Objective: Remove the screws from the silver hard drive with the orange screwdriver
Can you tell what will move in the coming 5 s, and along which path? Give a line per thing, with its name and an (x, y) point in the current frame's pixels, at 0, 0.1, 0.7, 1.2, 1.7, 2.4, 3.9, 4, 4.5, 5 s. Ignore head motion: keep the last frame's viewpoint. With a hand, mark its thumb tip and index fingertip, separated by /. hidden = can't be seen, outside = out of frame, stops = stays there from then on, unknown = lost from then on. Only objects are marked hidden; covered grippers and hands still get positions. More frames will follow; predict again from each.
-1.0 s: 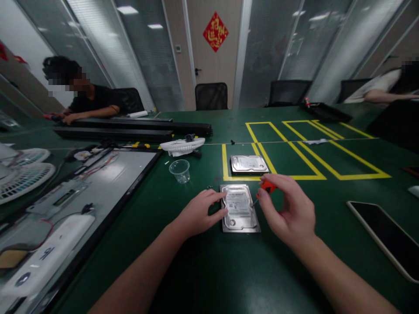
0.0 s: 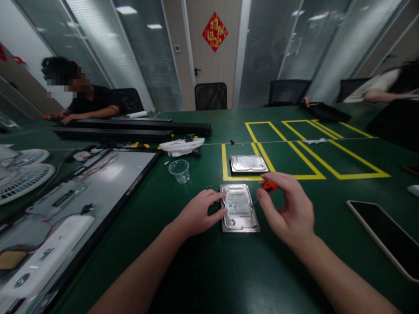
orange and black screwdriver: (266, 188) (266, 189) (266, 189) (263, 191) (263, 191) (263, 189) (264, 190) (264, 190) (263, 189) (257, 190)
right hand: (261, 193)/(263, 176) (259, 193)/(264, 177) (259, 193)/(261, 179) (260, 196)/(259, 180) (257, 193)/(258, 180) (260, 193)/(259, 175) (257, 193)/(263, 177) (257, 192)/(264, 177) (257, 193)/(260, 179) (254, 196)/(252, 177)

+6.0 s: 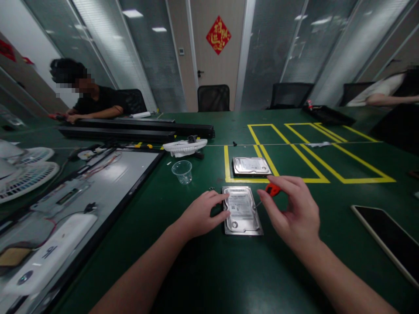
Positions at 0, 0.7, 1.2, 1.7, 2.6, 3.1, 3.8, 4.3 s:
left hand: (228, 213)/(231, 196) (228, 213)/(231, 196) (227, 213)/(231, 197) (228, 213)/(231, 196) (228, 213)/(230, 196) (231, 247)/(234, 198) (232, 242)/(235, 199) (205, 192)/(207, 186)
right hand: (262, 193)/(266, 177) (266, 193)/(267, 174) (267, 194)/(268, 174) (268, 193)/(269, 173) (264, 191)/(272, 177) (265, 190)/(271, 173) (268, 191)/(269, 173) (270, 191)/(271, 172)

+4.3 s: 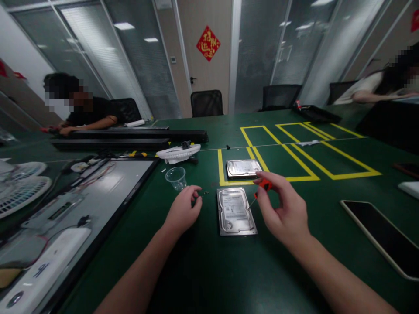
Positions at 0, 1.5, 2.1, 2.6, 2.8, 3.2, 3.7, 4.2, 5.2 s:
orange and black screwdriver: (262, 188) (259, 187) (252, 199) (248, 220) (248, 220) (250, 207) (263, 195) stops
left hand: (200, 197)/(202, 191) (213, 209)/(215, 212) (220, 223)/(224, 227) (220, 221)/(222, 225) (220, 219)/(223, 221) (223, 218)/(224, 222) (224, 227)/(225, 231) (224, 228)/(224, 231) (224, 227)/(223, 227)
right hand: (260, 192)/(259, 174) (259, 191)/(261, 175) (240, 210)/(241, 199) (245, 235)/(239, 217) (244, 234)/(236, 217) (240, 223)/(239, 208) (254, 195)/(248, 191) stops

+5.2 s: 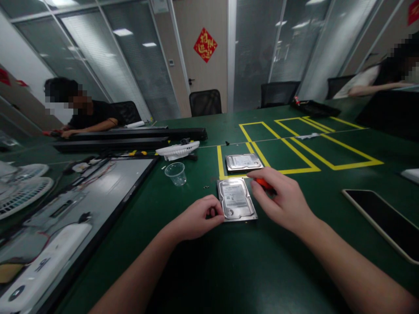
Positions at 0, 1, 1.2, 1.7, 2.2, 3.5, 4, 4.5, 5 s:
orange and black screwdriver: (263, 183) (265, 179) (259, 184) (249, 190) (241, 195) (230, 184) (231, 191) stops
left hand: (225, 219)/(223, 219) (225, 220)/(224, 219) (225, 220)/(224, 219) (224, 219)/(224, 219) (224, 212)/(222, 214) (229, 202)/(226, 202) (232, 208)/(232, 209) (220, 202)/(223, 194) (224, 202)/(227, 193)
right hand: (254, 184)/(247, 180) (270, 174)/(267, 162) (267, 178)/(263, 167) (257, 184)/(251, 174) (246, 192)/(241, 181) (229, 182)/(223, 169) (227, 196)/(228, 176) (227, 197)/(231, 176) (227, 197)/(231, 174)

